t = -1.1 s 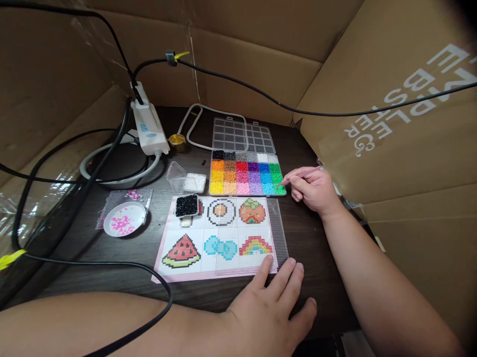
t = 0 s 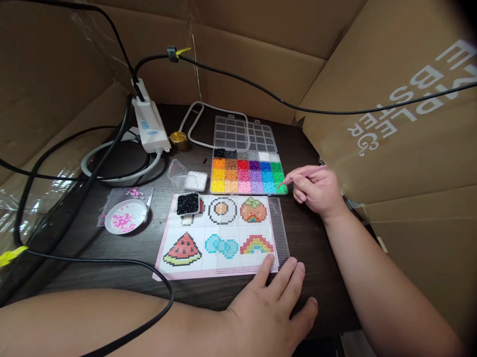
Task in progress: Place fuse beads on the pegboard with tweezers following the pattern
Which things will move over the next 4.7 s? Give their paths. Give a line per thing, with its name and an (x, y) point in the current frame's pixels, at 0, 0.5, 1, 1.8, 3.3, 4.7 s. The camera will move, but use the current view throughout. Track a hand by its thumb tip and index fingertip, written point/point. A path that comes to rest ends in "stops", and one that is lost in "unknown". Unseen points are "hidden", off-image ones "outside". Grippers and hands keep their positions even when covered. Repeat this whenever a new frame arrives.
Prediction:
pink tweezers: (300, 176) (280, 197) (277, 198) (278, 198) (283, 185) (308, 241)
left hand: (306, 348)/(316, 301) (308, 346)/(315, 303) (305, 346)/(315, 304) (302, 346)/(316, 304) (301, 343)/(316, 303) (234, 276)/(222, 240)
right hand: (293, 176)/(288, 181) (267, 204)/(262, 209) (265, 206)/(261, 213) (268, 205)/(264, 211) (274, 189)/(269, 192) (295, 248)/(287, 229)

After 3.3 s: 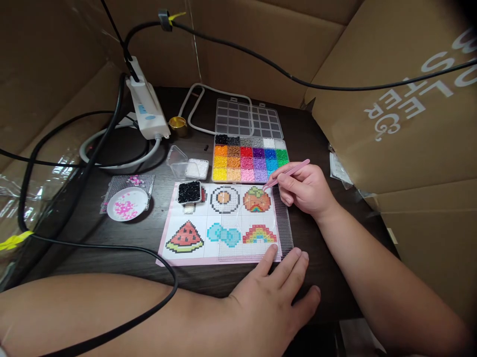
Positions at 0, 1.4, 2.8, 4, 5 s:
pink tweezers: (288, 173) (313, 231) (419, 325) (305, 244) (362, 265)
clear square pegboard with rainbow beads: (254, 221) (254, 221) (320, 257) (256, 223) (255, 223)
left hand: (301, 327)/(318, 290) (235, 264)/(223, 229) outside/(345, 332) (273, 272)/(265, 242) (284, 301)/(280, 271)
right hand: (277, 176)/(272, 181) (299, 237)/(290, 218) (383, 303)/(380, 272) (280, 246)/(288, 222) (350, 264)/(351, 226)

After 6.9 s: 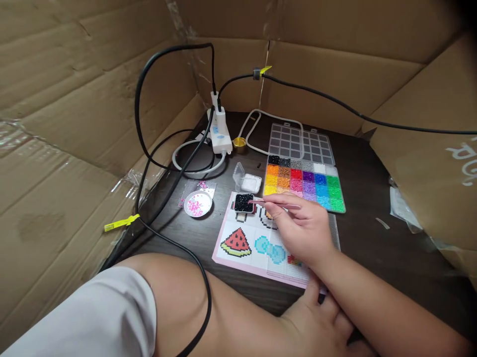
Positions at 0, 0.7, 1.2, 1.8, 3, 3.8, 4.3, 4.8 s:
pink tweezers: (277, 203) (270, 206) (269, 205) (281, 202) (352, 236) (307, 201) (279, 188) (281, 177)
left hand: (360, 356)/(377, 343) (358, 353)/(378, 340) (360, 353)/(376, 343) (360, 355)/(375, 340) outside/(377, 332) outside/(375, 333) (366, 356)/(376, 339) (364, 348)/(383, 335)
right hand: (265, 204)/(258, 203) (261, 206)/(255, 205) (261, 205)/(254, 205) (270, 201)/(263, 202) (339, 233)/(331, 231) (294, 199)/(291, 200) (272, 184)/(267, 193) (273, 178)/(267, 179)

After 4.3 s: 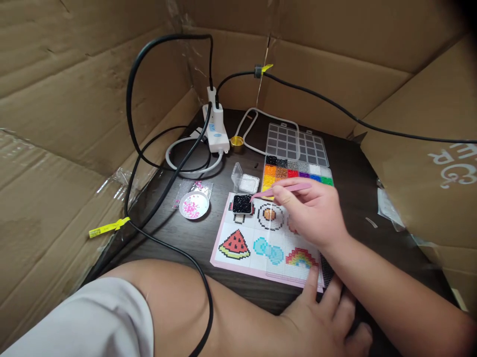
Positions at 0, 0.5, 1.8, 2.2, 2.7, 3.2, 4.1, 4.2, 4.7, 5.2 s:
pink tweezers: (282, 190) (282, 179) (278, 183) (278, 184) (279, 184) (289, 175) (353, 245) (356, 247) (346, 240) (350, 238)
left hand: (361, 350)/(368, 332) (358, 342)/(374, 328) (356, 341)/(371, 329) (356, 342)/(370, 331) (355, 340)/(368, 330) (359, 343)/(368, 329) (351, 356)/(367, 327) outside/(368, 327) outside/(370, 323) (356, 356)/(372, 321)
right hand: (274, 187)/(269, 195) (273, 179)/(267, 180) (272, 184)/(265, 185) (270, 184)/(264, 186) (271, 183)/(265, 186) (284, 173)/(279, 176) (344, 238)/(338, 237) (346, 238)/(340, 239) (341, 235)/(336, 234) (345, 231)/(344, 233)

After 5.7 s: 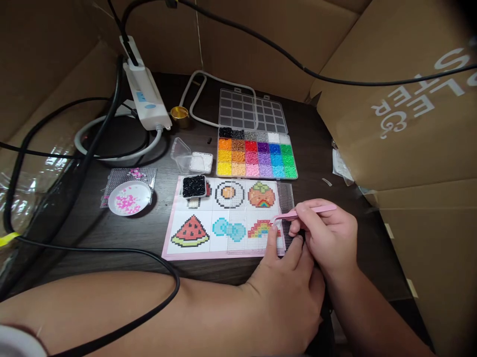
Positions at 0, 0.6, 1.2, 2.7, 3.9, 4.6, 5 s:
pink tweezers: (304, 211) (315, 206) (308, 202) (301, 210) (301, 200) (298, 201) (298, 202)
right hand: (298, 205)/(295, 211) (309, 199)/(304, 202) (304, 198)/(299, 201) (295, 210)/(291, 212) (291, 198)/(285, 200) stops

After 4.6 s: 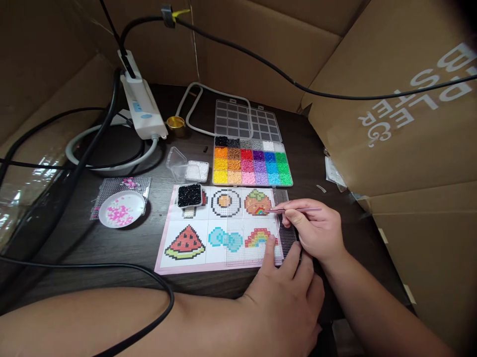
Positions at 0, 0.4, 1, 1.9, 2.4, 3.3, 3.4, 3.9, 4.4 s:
pink tweezers: (295, 209) (295, 210) (305, 212) (304, 213) (304, 209) (296, 208) stops
right hand: (286, 208)/(279, 209) (286, 207)/(280, 208) (302, 212)/(297, 213) (300, 212)/(294, 214) (300, 207)/(294, 206) (287, 206)/(279, 207) stops

